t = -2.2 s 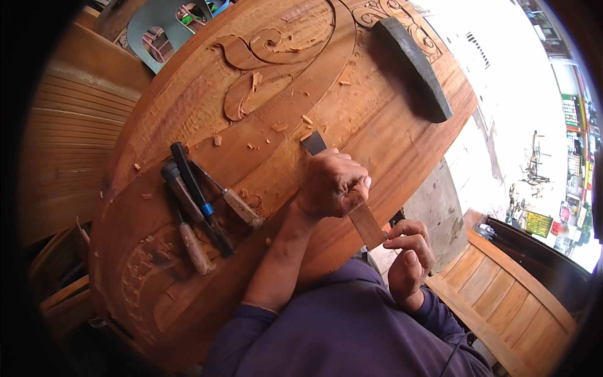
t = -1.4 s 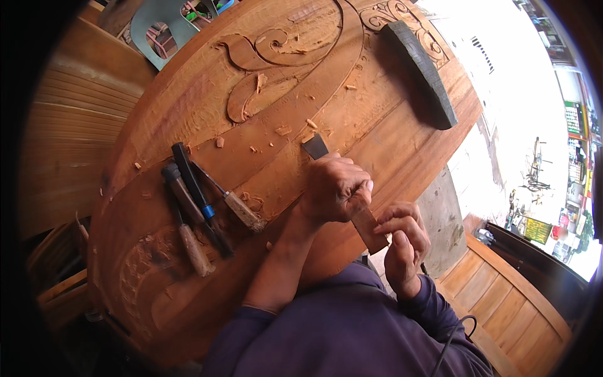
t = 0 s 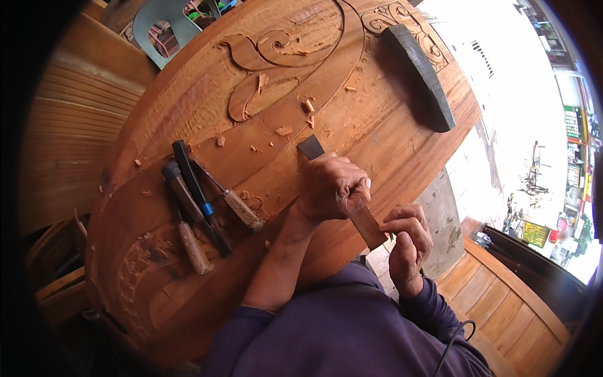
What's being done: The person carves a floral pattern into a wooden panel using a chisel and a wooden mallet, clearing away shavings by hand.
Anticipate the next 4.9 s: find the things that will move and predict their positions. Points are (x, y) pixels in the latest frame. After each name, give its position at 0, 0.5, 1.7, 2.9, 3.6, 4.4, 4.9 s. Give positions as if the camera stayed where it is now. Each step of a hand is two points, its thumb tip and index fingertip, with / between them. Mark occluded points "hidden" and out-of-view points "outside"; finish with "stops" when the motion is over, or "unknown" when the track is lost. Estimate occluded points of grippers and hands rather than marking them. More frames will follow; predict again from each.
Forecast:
wide flat chisel with wooden handle: (343, 192) (344, 192) (335, 206) (356, 196) stops
left hand: (364, 181)/(351, 189) (365, 179)/(352, 188) (371, 217)/(362, 198) (378, 189)/(364, 194) stops
right hand: (398, 232)/(381, 227) (390, 217)/(373, 214) (355, 237)/(354, 224) (363, 214)/(355, 205) (380, 225)/(378, 199) (392, 236)/(385, 221) (390, 244)/(383, 228)

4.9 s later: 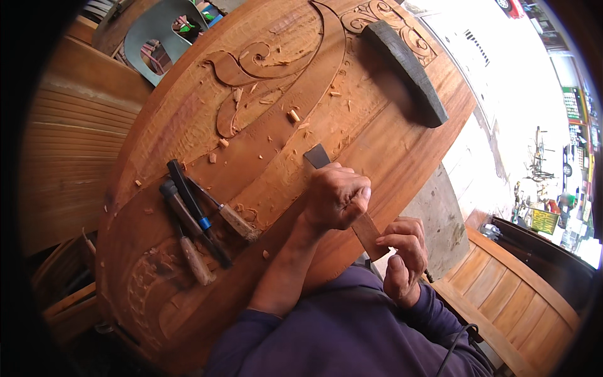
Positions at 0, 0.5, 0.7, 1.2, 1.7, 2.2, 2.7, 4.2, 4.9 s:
wide flat chisel with wooden handle: (348, 202) (351, 200) (347, 201) (341, 188) (347, 200) (350, 196) (345, 197) (345, 194) (342, 180)
left hand: (366, 192)/(355, 199) (370, 187)/(356, 194) (369, 187)/(356, 193) (368, 182)/(353, 191) (366, 187)/(352, 196) (366, 180)/(354, 190) (364, 182)/(350, 191) (365, 185)/(352, 193) (364, 172)/(356, 182)
right hand: (383, 248)/(376, 233) (381, 238)/(372, 225) (384, 245)/(376, 233) (369, 226)/(364, 219) (395, 255)/(384, 242) (374, 223)/(366, 218) (380, 234)/(372, 226) (363, 231)/(372, 208) (356, 203)/(359, 184)

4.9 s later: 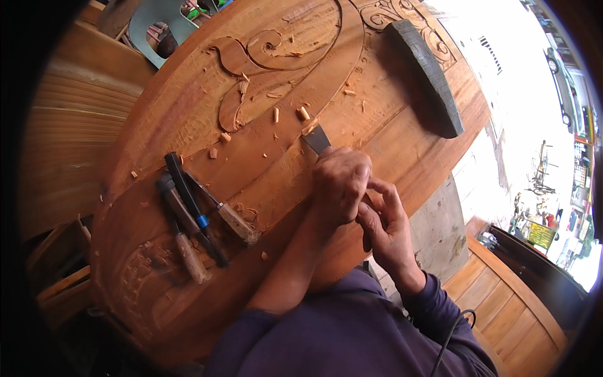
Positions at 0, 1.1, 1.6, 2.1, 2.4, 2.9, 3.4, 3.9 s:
wide flat chisel with wooden handle: (348, 184) (415, 236) (406, 256) (389, 244) (409, 243) (464, 226) (471, 226) (441, 201)
bunch of small carving chisels: (196, 220) (176, 228) (159, 248) (170, 264) stops
long dark gray block: (427, 77) (427, 77) (427, 77) (427, 77) (427, 77) (418, 70) (200, 121) (171, 165)
left hand: (373, 178)/(363, 187) (196, 201)/(172, 181) (179, 232)/(156, 220) (290, 125)/(279, 111) (264, 116)/(258, 111) (437, 72)/(404, 25) (222, 114)/(183, 60) (178, 162)/(142, 125)
right hand: (360, 209)/(365, 189) (420, 265)/(423, 238) (411, 283)/(413, 256) (398, 276)/(404, 241) (411, 276)/(419, 245) (457, 261)/(464, 235) (465, 259)/(461, 237) (442, 239)/(434, 207)

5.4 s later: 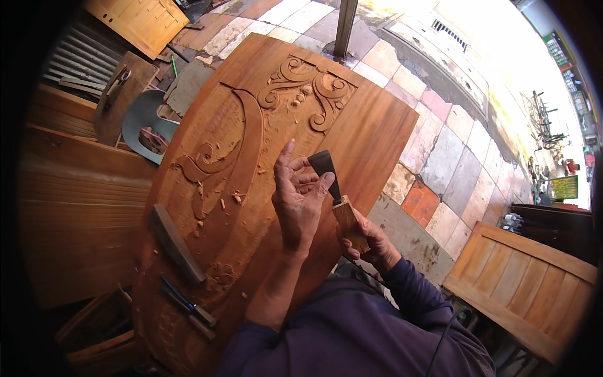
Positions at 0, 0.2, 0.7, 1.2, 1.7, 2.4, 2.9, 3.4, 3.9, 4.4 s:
wide flat chisel with wooden handle: (341, 204) (331, 202) (318, 222) (337, 189) (332, 173) (331, 170) (327, 169) (329, 169) (328, 162) (327, 160)
left hand: (328, 175)/(306, 149) (318, 179)/(303, 150) (293, 208)/(268, 187) (326, 207)/(315, 186) (351, 165)/(346, 173) (336, 152)/(340, 167) (332, 148)/(336, 168) (333, 148)/(337, 169) (327, 138)/(334, 158) (327, 141)/(335, 161)
right hand: (363, 222)/(332, 207) (353, 223)/(332, 203) (334, 245)/(323, 219) (345, 223)/(352, 189) (339, 201)/(339, 182) (343, 183)/(343, 169) (376, 183)/(359, 187) (383, 195)/(371, 200) (365, 168)/(353, 175) (358, 170)/(349, 172)

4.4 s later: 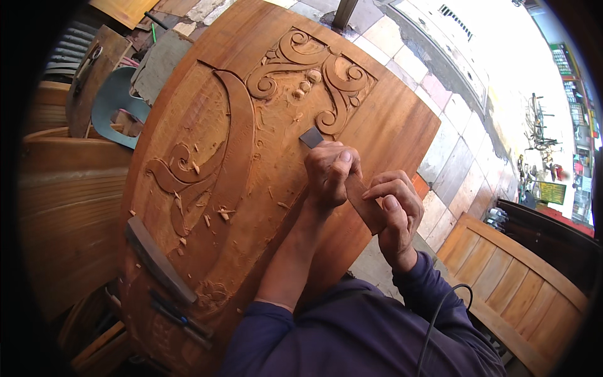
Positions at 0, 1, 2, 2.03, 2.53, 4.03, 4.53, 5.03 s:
wide flat chisel with wooden handle: (344, 180) (342, 176) (340, 177) (339, 175) (341, 168) (344, 161) stops
left hand: (346, 156)/(350, 176) (343, 149)/(347, 168) (346, 153)/(347, 172) (345, 153)/(347, 173) (343, 139)/(345, 159) (348, 138)/(350, 159) (340, 125)/(345, 148) (341, 133)/(347, 154)
right hand: (386, 204)/(370, 198) (376, 190)/(362, 194) (393, 211)/(380, 212) (395, 214)/(381, 215) (377, 208)/(371, 208) (431, 201)/(415, 199) (393, 171)/(378, 174) (418, 181)/(400, 180)

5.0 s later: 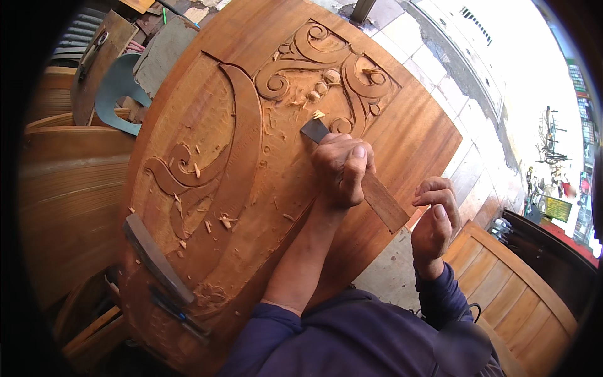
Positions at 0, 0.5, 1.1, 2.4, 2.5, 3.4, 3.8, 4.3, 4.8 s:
wide flat chisel with wooden handle: (357, 175) (349, 170) (341, 161) (352, 200) (349, 193) (349, 178) (346, 175) (345, 169) (342, 163)
left hand: (359, 148)/(363, 169) (351, 140)/(357, 162) (339, 129)/(347, 151) (388, 200)/(370, 197) (380, 188)/(359, 193) (360, 153)/(355, 171) (357, 150)/(350, 170) (358, 146)/(352, 166) (348, 138)/(350, 158)
right hand: (436, 210)/(416, 203) (416, 229)/(400, 214) (376, 185)/(367, 178) (365, 217)/(357, 205) (363, 212)/(353, 201) (393, 199)/(377, 198) (394, 211)/(379, 202) (419, 218)/(399, 208) (399, 218)/(385, 204)

